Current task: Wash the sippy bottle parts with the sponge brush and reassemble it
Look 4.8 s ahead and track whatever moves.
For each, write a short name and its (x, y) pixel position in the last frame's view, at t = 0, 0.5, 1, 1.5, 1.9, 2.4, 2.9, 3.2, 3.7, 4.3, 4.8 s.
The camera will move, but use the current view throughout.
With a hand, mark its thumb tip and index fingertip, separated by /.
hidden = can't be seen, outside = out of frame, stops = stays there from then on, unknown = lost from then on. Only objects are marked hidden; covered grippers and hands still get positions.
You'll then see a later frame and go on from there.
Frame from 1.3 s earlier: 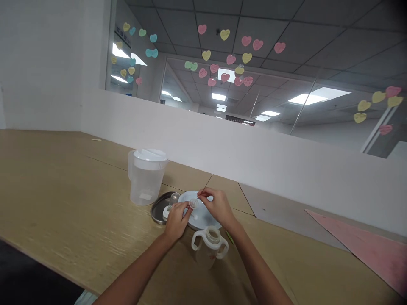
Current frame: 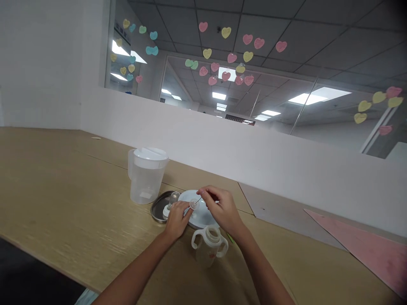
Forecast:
thin wire straw brush: (198, 201) (197, 205) (194, 204) (191, 207) hidden hidden hidden hidden hidden hidden hidden
left hand: (194, 207)/(195, 209) (194, 208)/(195, 210) (194, 208)/(196, 209) (194, 207)/(196, 212) (194, 207)/(196, 212) (194, 207)/(196, 213) (194, 207)/(196, 212) (193, 207)/(195, 213) (193, 207)/(195, 214) (193, 207)/(193, 218) (193, 209)/(197, 209)
right hand: (201, 191)/(198, 199) (204, 190)/(200, 206) (198, 194)/(200, 206) (197, 197)/(196, 209) (198, 197)/(198, 211) (202, 190)/(195, 206) (201, 192)/(193, 206) (197, 196)/(192, 210) (195, 198)/(196, 215) (190, 207)/(185, 204) (193, 207)/(195, 204)

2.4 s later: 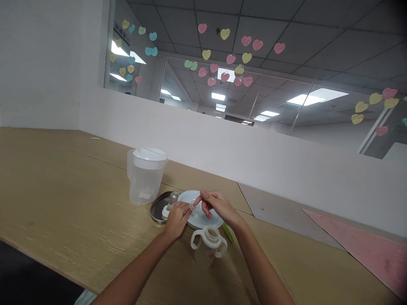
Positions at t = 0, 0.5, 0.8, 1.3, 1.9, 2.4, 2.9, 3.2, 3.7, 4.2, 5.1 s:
thin wire straw brush: hidden hidden hidden hidden hidden hidden hidden (202, 205) (211, 200) (219, 203) (209, 209)
right hand: (201, 190)/(194, 206) (200, 192)/(192, 207) (196, 196)/(191, 210) (194, 198)/(195, 215) (189, 207)/(184, 204) (192, 207)/(194, 204) (194, 203)/(198, 213) (200, 197)/(200, 211) (214, 191)/(214, 205) (222, 190)/(222, 200) (194, 208)/(193, 206)

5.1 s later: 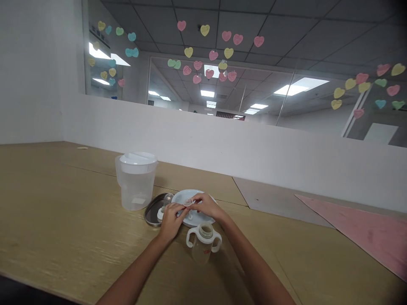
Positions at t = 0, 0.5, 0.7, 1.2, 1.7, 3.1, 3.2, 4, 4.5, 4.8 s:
thin wire straw brush: (198, 206) (190, 211) (190, 211) (190, 211) (190, 211) (190, 211) (190, 211) hidden hidden hidden
clear weighted straw with round disc: (189, 204) (194, 195) (196, 192) (203, 181) (198, 204) (206, 220) (203, 222) (204, 231) stops
white screw collar with nipple: (161, 214) hidden hidden hidden hidden (177, 199) (178, 199) (187, 199) stops
left hand: (189, 208)/(190, 210) (180, 203)/(185, 207) (170, 199)/(173, 200) (166, 209)/(170, 204) (162, 207)/(167, 199) (175, 206)/(182, 202) (175, 206)/(181, 202) (184, 208)/(181, 198) (182, 207)/(182, 202) (179, 206)/(182, 205)
right hand: (188, 207)/(187, 205) (194, 212)/(195, 213) (197, 220)/(197, 219) (202, 181)/(197, 185) (200, 208)/(198, 210) (219, 237)/(200, 221) (218, 234)/(199, 219) (191, 204)/(188, 197) stops

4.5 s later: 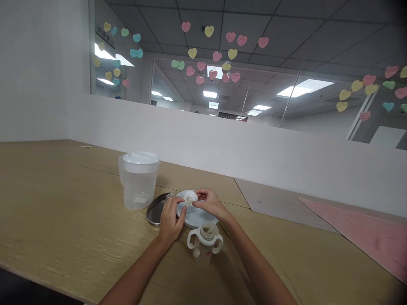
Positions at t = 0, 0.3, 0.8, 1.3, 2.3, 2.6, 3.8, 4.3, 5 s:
white screw collar with nipple: (189, 200) (190, 201) (190, 202) (189, 199) (187, 205) (185, 204) (190, 208) (196, 214) (191, 212)
left hand: (184, 207)/(184, 202) (181, 206)/(184, 205) (181, 205)/(182, 199) (185, 204)/(184, 194) (184, 206)/(186, 202) (183, 204)/(185, 202) (188, 208)/(189, 204) (190, 214)/(196, 209) (187, 211)/(189, 209)
right hand: (193, 205)/(190, 198) (193, 206)/(193, 199) (193, 207)/(195, 201) (196, 201)/(188, 203) (188, 207)/(186, 204) (187, 204)/(185, 203) (191, 198)/(189, 199) (189, 198)/(193, 204) (190, 200)/(194, 211)

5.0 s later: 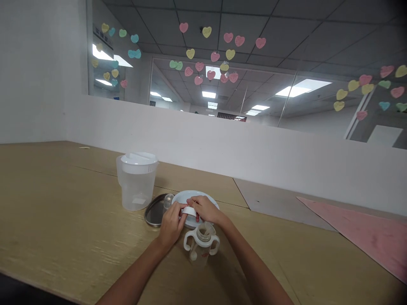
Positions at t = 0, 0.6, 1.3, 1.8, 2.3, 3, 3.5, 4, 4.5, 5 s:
white screw collar with nipple: (189, 212) (193, 209) (206, 198) (211, 215) (203, 223) (200, 226) (201, 227) (201, 227) (201, 230) (202, 232)
left hand: (186, 211)/(187, 209) (186, 212)/(191, 207) (191, 227)/(194, 219) (201, 237)/(201, 222) (199, 236)/(200, 215) (202, 238)/(199, 213) (203, 239)/(197, 219) (204, 239)/(201, 211) (205, 239)/(200, 207) (183, 218)/(179, 198)
right hand: (188, 200)/(193, 211) (191, 198)/(194, 207) (201, 188)/(203, 195) (205, 208)/(201, 208) (206, 215)/(202, 213) (203, 220)/(198, 214) (194, 213)/(197, 218) (203, 220)/(210, 218) (195, 224)/(200, 216) (192, 223)/(205, 227)

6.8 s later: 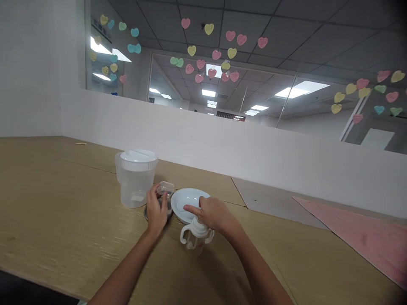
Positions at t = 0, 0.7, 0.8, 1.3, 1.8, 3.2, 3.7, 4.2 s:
clear dome bottle cap: (165, 190) (199, 200) (203, 204) (197, 217) (194, 217) (207, 218) (208, 197) hidden
left hand: (166, 195)/(162, 185) (187, 218)/(185, 199) (192, 225)/(189, 201) (200, 235)/(197, 208) (203, 239)/(198, 215) (205, 248)/(202, 224) (204, 245)/(201, 219) (203, 243)/(201, 221)
right hand: (185, 205)/(200, 212) (191, 213)/(192, 196) (193, 214)/(197, 195) (194, 231)/(199, 210) (196, 228)/(201, 212) (199, 234)/(201, 216) (200, 207)/(203, 195) (191, 204)/(196, 211)

